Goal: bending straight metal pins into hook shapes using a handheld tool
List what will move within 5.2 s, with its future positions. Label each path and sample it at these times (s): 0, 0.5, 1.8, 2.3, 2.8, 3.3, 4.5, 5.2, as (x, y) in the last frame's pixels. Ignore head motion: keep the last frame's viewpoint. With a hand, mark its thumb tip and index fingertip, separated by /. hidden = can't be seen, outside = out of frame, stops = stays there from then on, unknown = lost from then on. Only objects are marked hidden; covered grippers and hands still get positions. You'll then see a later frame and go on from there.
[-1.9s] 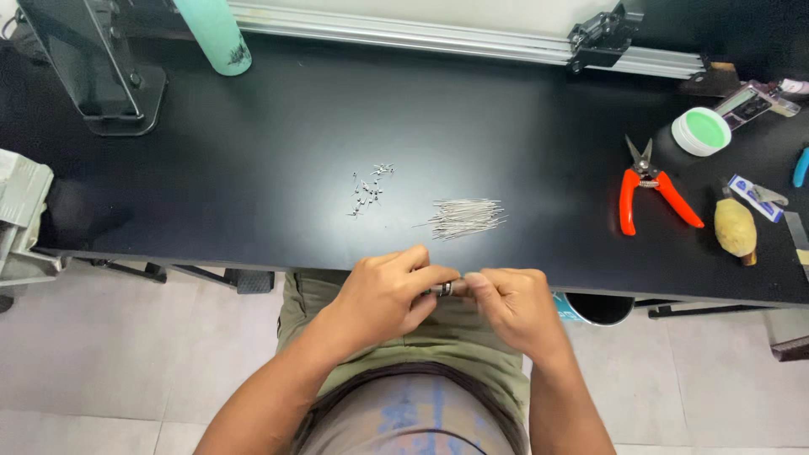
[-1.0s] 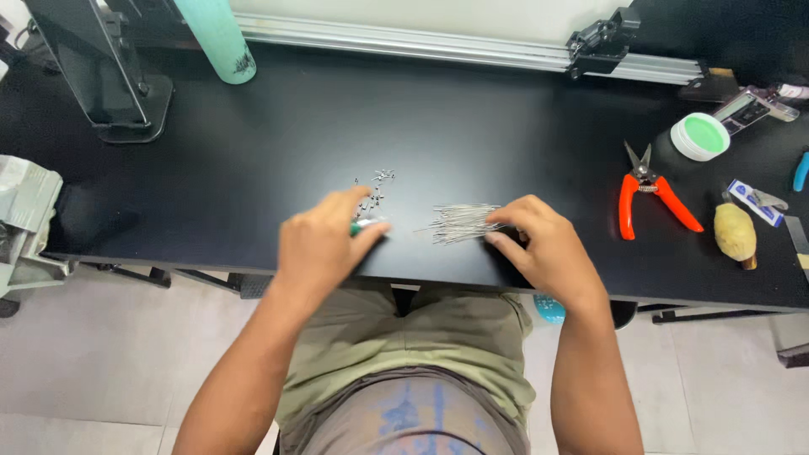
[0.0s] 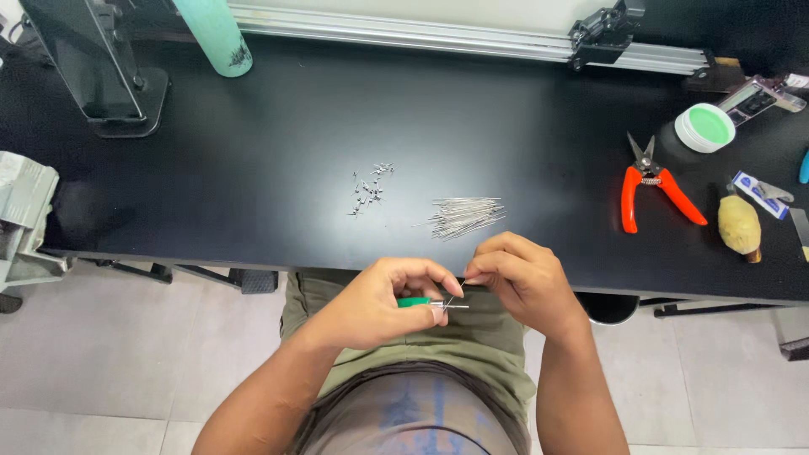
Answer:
green-handled tool with thin metal rod: (420, 303) (420, 282) (427, 287) (433, 287) (402, 254) (383, 255) (422, 277) (434, 287)
green-handled tool with metal socket: (495, 263) (480, 284) (467, 286) (468, 287) (516, 243) hidden (484, 277) (472, 288)
left hand: (439, 312)/(458, 292) (436, 294)/(440, 270) (430, 291)/(451, 272) (435, 289)/(464, 255) (414, 264)/(418, 198) (406, 254)/(414, 233) (440, 288)/(443, 264) (446, 300)/(458, 263)
right hand: (473, 269)/(471, 277) (475, 293)/(474, 279) (468, 291)/(463, 282) (475, 270)/(481, 309) (503, 251)/(497, 221) (486, 212)/(485, 216) (480, 287)/(479, 269) (482, 263)/(490, 313)

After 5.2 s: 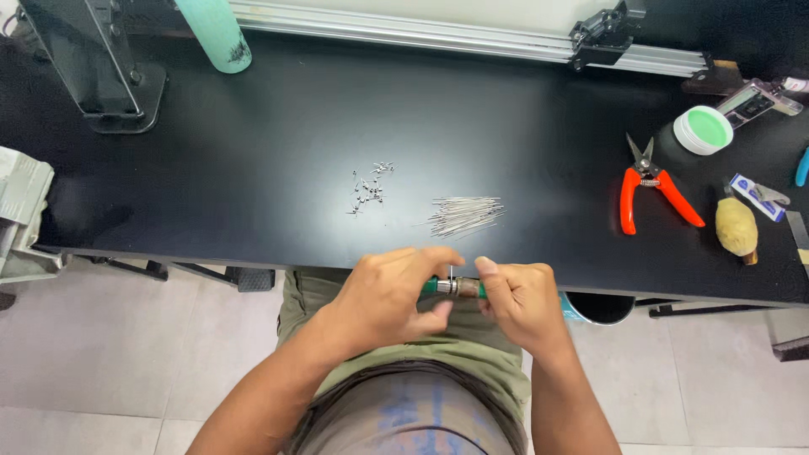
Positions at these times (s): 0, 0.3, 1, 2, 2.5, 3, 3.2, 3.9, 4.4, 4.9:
green-handled tool with thin metal rod: (432, 287) (426, 280) (423, 287) (344, 223) (417, 292) (420, 290) (420, 281) (431, 289) (429, 291) (424, 291)
green-handled tool with metal socket: (470, 288) (464, 280) (461, 285) hidden hidden (490, 258) (485, 281) (470, 289) (462, 289) (460, 289)
thin metal pin: (451, 276) (442, 292) (439, 289) hidden hidden hidden hidden hidden hidden hidden
thin metal pin: hidden hidden hidden hidden (456, 283) (444, 285) (446, 284) (450, 278) (448, 289) (440, 295)
left hand: (444, 300)/(456, 263) (431, 282)/(448, 258) (425, 292)/(439, 282) (374, 219)/(363, 198) (434, 297)/(451, 280) (436, 300)/(451, 277) (436, 296)/(442, 269) (446, 308)/(445, 267) (430, 298)/(447, 282) (424, 297)/(440, 288)
right hand: (480, 263)/(487, 313) (465, 285)/(458, 271) (458, 302)/(452, 282) (479, 217)/(481, 221) (476, 254)/(474, 264) (493, 269)/(474, 236) (481, 291)/(480, 272) (480, 266)/(482, 311) (473, 272)/(473, 306) (463, 292)/(457, 282)

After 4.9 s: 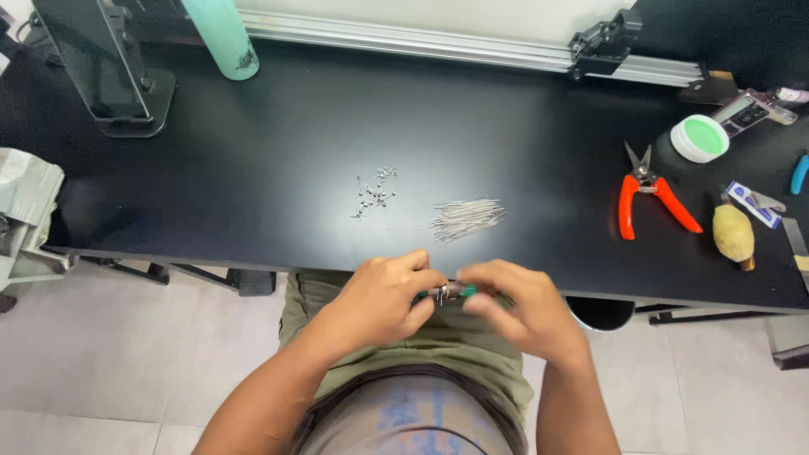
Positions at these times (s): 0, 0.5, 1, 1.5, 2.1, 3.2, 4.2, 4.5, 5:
green-handled tool with thin metal rod: (426, 293) (435, 293) (379, 236) (389, 267) (412, 285) (424, 300) (432, 287) (426, 293) (428, 294)
green-handled tool with metal socket: (461, 291) (466, 296) (535, 231) hidden hidden hidden (469, 290) stops
thin metal pin: hidden hidden hidden hidden hidden (452, 296) (452, 276) (442, 305) (448, 296)
left hand: (426, 298)/(442, 290) (432, 298)/(459, 266) (398, 239)/(393, 195) (413, 267)/(419, 244) (436, 290)/(445, 277) (444, 307)/(455, 293) (448, 307)/(443, 270) (432, 297)/(438, 292) (434, 301)/(461, 260)
right hand: (465, 294)/(459, 284) (471, 276)/(466, 317) (513, 233)/(509, 205) (486, 217)/(483, 221) (482, 212)/(478, 218) (469, 269)/(464, 273) (480, 270)/(480, 310) (468, 299)/(458, 289) (471, 284)/(468, 301)

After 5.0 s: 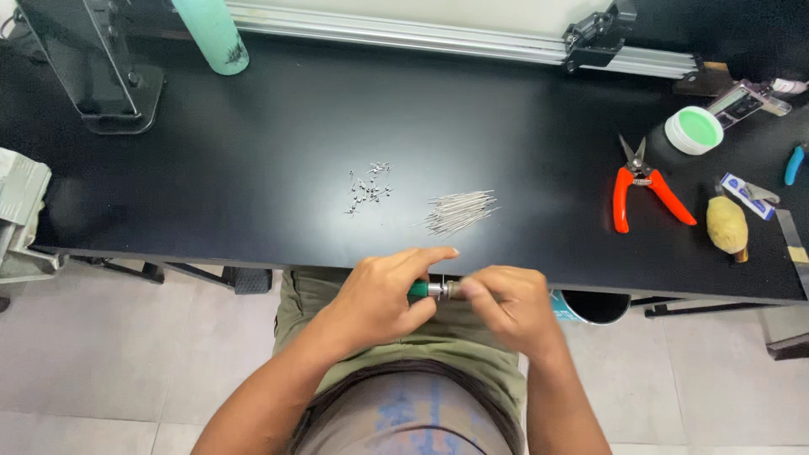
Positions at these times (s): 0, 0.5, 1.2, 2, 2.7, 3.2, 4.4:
green-handled tool with thin metal rod: (422, 289) (425, 292) (334, 210) (410, 286) (417, 298) (415, 278) (424, 295)
green-handled tool with metal socket: (459, 289) (460, 293) hidden hidden hidden (481, 280) (460, 295)
thin metal pin: hidden hidden hidden hidden (450, 294) (437, 269) (442, 295)
left hand: (429, 297)/(455, 255) (426, 298)/(452, 262) (359, 210)/(342, 188) (435, 291)/(449, 280) (439, 307)/(456, 291) (435, 286)/(439, 263) (427, 295)/(443, 282)
right hand: (466, 279)/(462, 296) (465, 273)/(470, 317) (480, 222)/(475, 217) (482, 220)/(482, 229) (468, 266)/(467, 277) (476, 290)/(475, 272) (467, 268)/(479, 315)

